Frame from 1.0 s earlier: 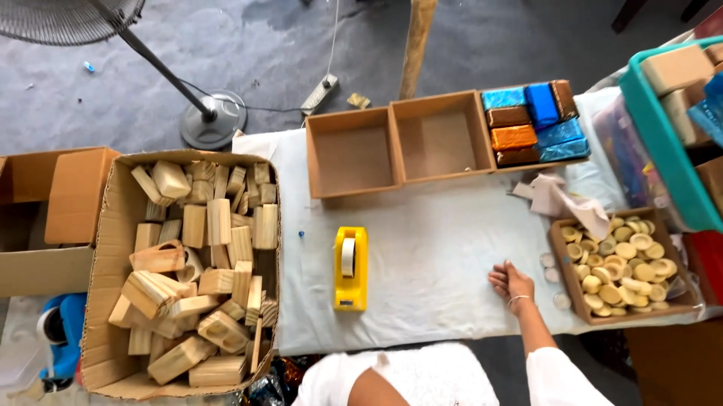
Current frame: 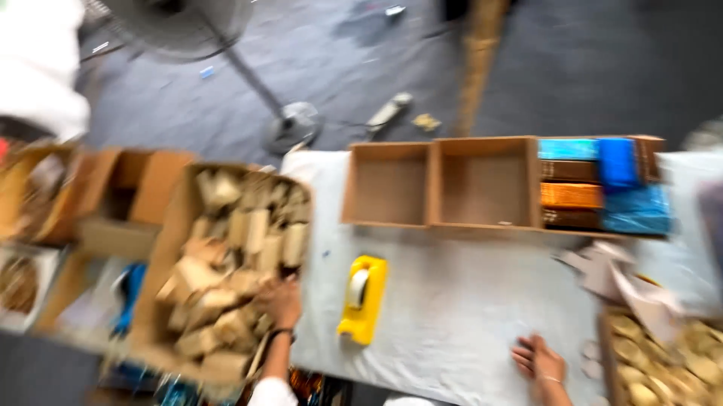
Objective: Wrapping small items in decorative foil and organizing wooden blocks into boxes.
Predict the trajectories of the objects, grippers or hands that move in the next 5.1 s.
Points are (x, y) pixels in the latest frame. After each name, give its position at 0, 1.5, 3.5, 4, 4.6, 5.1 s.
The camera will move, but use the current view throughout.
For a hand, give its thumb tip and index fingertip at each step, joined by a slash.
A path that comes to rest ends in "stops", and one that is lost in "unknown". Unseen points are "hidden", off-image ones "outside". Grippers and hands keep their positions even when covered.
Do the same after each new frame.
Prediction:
thick wooden block: hidden hidden hidden hidden (238, 219) (374, 284)
left hand: (294, 278)/(279, 270) (275, 264)/(251, 223) unknown

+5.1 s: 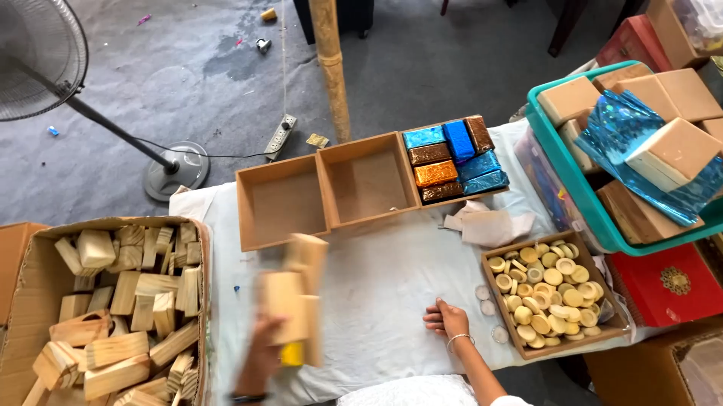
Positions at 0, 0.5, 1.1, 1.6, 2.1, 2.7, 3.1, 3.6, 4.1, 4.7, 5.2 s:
pale pink cloth: (489, 226) (489, 226) (489, 226) (489, 226) (489, 226) (489, 226) (489, 226) (489, 226) (490, 230) (395, 265) (415, 264)
wooden block with two round holes: (307, 259) (409, 310) (417, 305) (422, 305) (424, 310) (425, 312) (398, 274) (382, 281) (382, 281) (369, 283) (370, 284)
flat wooden block: (310, 329) (398, 358) (413, 342) (439, 320) (419, 342) (417, 334) (367, 305) (336, 267) stops
thick wooden block: (282, 304) (381, 339) (366, 340) (362, 341) (359, 337) (143, 329) stops
yellowish striped wooden block: hidden hidden hidden hidden (330, 341) (103, 289) stops
left hand: (280, 320)/(280, 303) (373, 337)/(389, 322) (356, 339)/(365, 323) (349, 338)/(348, 326) (336, 339)/(350, 329) (192, 326)/(198, 300) (364, 331)/(350, 316) (332, 330)/(323, 307) (379, 386)/(374, 367) (366, 312)/(355, 282) (409, 250)/(369, 197)
right hand: (439, 299)/(429, 311) (426, 285)/(399, 292) (423, 286)/(409, 289) (430, 293)/(415, 298) (418, 305)/(421, 296) (419, 307)/(425, 300) (420, 293)/(413, 281) (423, 279)/(418, 274) (464, 258)/(469, 243) (371, 310)/(362, 272) (363, 292)/(363, 270)

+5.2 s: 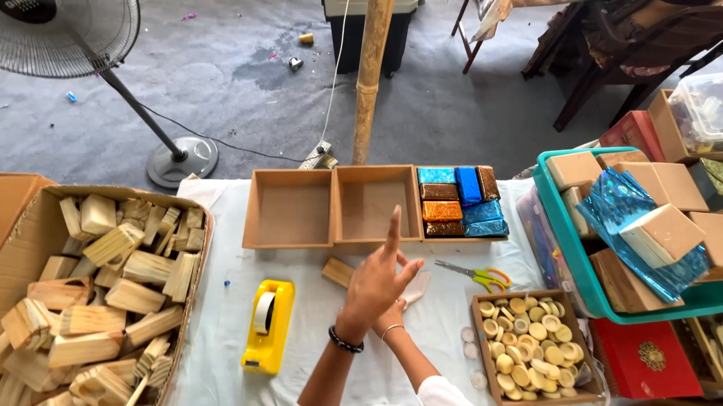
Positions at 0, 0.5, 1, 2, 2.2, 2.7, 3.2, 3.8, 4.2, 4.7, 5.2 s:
pale pink cloth: (413, 289) (409, 292) (396, 287) (398, 285) (393, 285) (388, 286) (370, 274) (366, 278) (381, 261) (393, 283) (362, 289)
wooden block with two round holes: (364, 301) (364, 302) (365, 302) (366, 303) (367, 307) (379, 304) (370, 288) (375, 277) (366, 287) (370, 286) (372, 283)
flat wooden block: (338, 272) (338, 272) (338, 272) (338, 272) (338, 283) (325, 325) (330, 322) stops
left hand: (418, 269)/(391, 211) (390, 293)/(370, 228) (184, 196)/(146, 164) (327, 305)/(327, 261) (345, 321)/(352, 291) (362, 310)/(357, 318) (363, 306)/(355, 296) (355, 306)/(350, 298) (357, 312)/(348, 300) (360, 316)/(349, 299) (353, 307)/(348, 299)
right hand: (357, 307)/(360, 286) (367, 312)/(373, 286) (368, 317)/(364, 285) (371, 320)/(365, 287) (375, 320)/(368, 291) (392, 301)/(394, 289) (366, 305)/(359, 285) (381, 300)/(366, 288) (388, 285)/(380, 280) (377, 294)/(382, 291) (373, 285)/(368, 293)

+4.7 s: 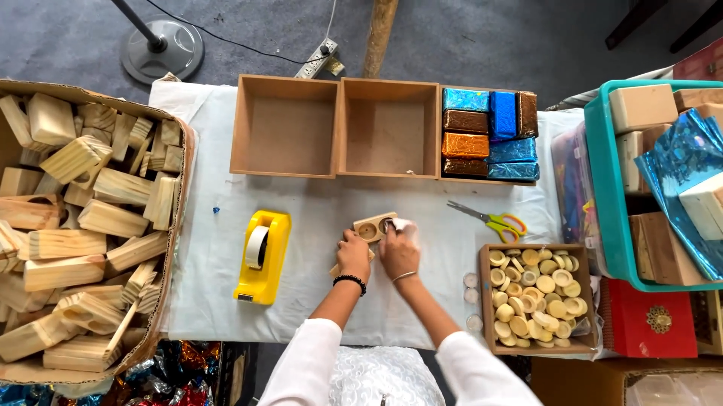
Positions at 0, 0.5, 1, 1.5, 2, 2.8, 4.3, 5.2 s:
pale pink cloth: (403, 230) (370, 234) (378, 234) (395, 225) (384, 225) (384, 274) (363, 277) (418, 316)
wooden block with two round holes: (375, 228) (378, 224) (376, 224) (376, 226) (379, 228) (376, 267) (359, 303) (417, 293)
flat wooden block: (338, 268) (336, 266) (339, 267) (342, 267) (342, 271) (368, 268) (331, 263) (399, 262)
left hand: (362, 256)/(351, 238) (355, 246)/(351, 238) (367, 259)/(356, 245) (364, 259)/(355, 244) (362, 250)/(358, 240) (378, 283)/(370, 260) (328, 256)/(334, 252) (411, 270)/(382, 262)
right hand: (383, 238)/(388, 234) (380, 228)/(373, 236) (383, 240)/(377, 234) (398, 235)/(395, 225) (383, 241)/(382, 222) (380, 276)/(388, 249) (353, 290)/(346, 265) (431, 274)/(419, 279)

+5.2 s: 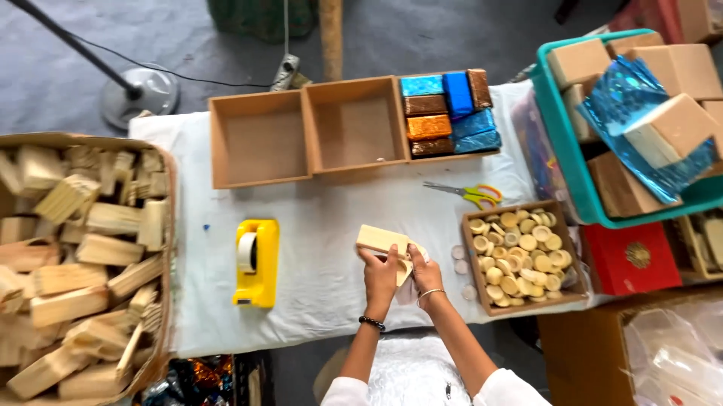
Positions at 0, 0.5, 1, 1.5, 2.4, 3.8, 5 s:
pale pink cloth: (407, 288) (393, 270) (392, 243) (379, 288) (399, 255) (385, 237) (384, 220)
wooden block with two round holes: (402, 266) (379, 253) (378, 234) (375, 247) (351, 253) (340, 284) (382, 229)
flat wooden block: (381, 240) (354, 233) (346, 228) (342, 231) (319, 243) (334, 224) (358, 253)
left hand: (392, 245)/(366, 244) (368, 234)/(375, 250) (362, 228)/(359, 231) (363, 233)/(360, 239) (337, 238)/(348, 249) (358, 244)/(345, 239) (365, 267)/(348, 233)
right hand: (413, 246)/(403, 254) (396, 230)/(386, 245) (385, 236)/(378, 227) (383, 244)/(371, 253) (392, 256)/(401, 241) (403, 239)/(406, 221) (385, 216)/(376, 207)

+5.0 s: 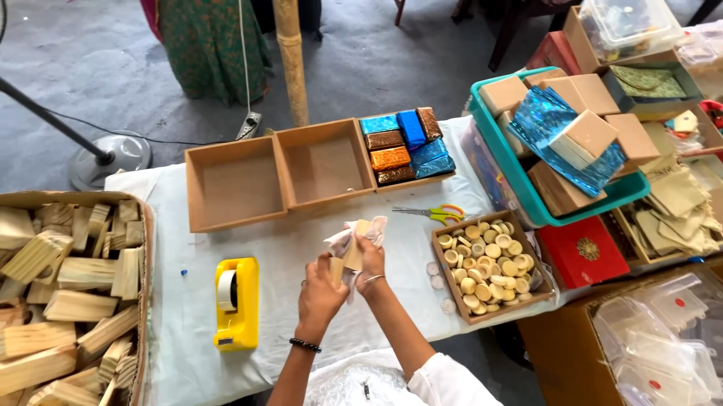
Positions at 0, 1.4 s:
pale pink cloth: (357, 237) (341, 258)
wooden block with two round holes: (356, 246) (329, 271)
flat wooden block: (336, 271) (298, 284)
left hand: (343, 283)/(325, 253) (305, 298)/(293, 266)
right hand: (358, 234)/(349, 227) (322, 293)/(305, 271)

